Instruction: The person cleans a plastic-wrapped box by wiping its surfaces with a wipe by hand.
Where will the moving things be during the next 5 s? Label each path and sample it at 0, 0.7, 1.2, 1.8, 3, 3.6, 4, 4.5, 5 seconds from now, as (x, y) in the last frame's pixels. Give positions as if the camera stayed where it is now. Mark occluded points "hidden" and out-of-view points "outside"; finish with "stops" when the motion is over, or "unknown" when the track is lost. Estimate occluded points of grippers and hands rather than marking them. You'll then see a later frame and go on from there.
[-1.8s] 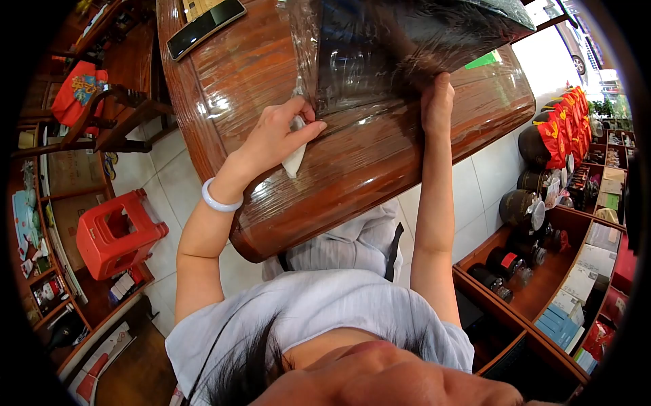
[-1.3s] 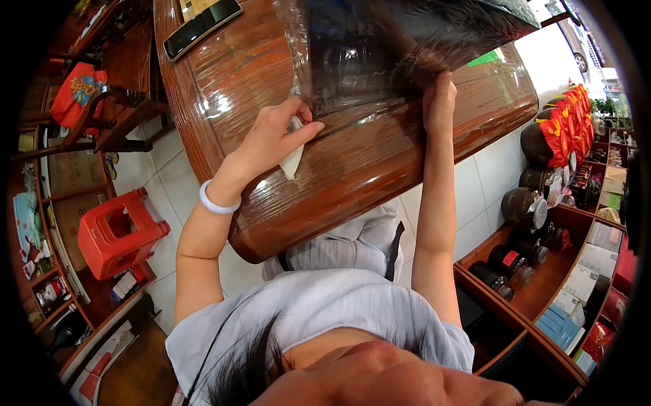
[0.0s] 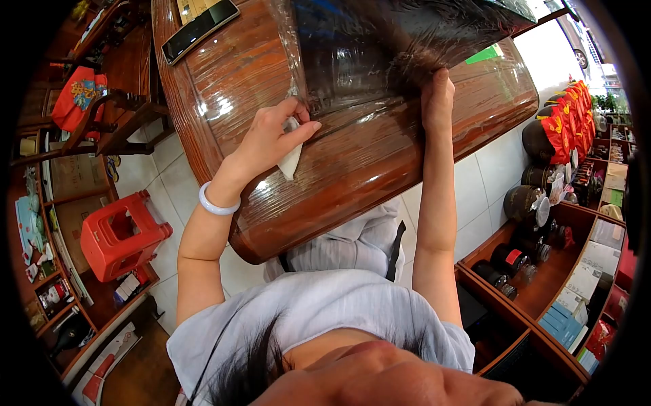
plastic-wrapped black and blue box: (391, 36) (389, 37) (388, 37) (387, 35) (377, 40) (363, 40) stops

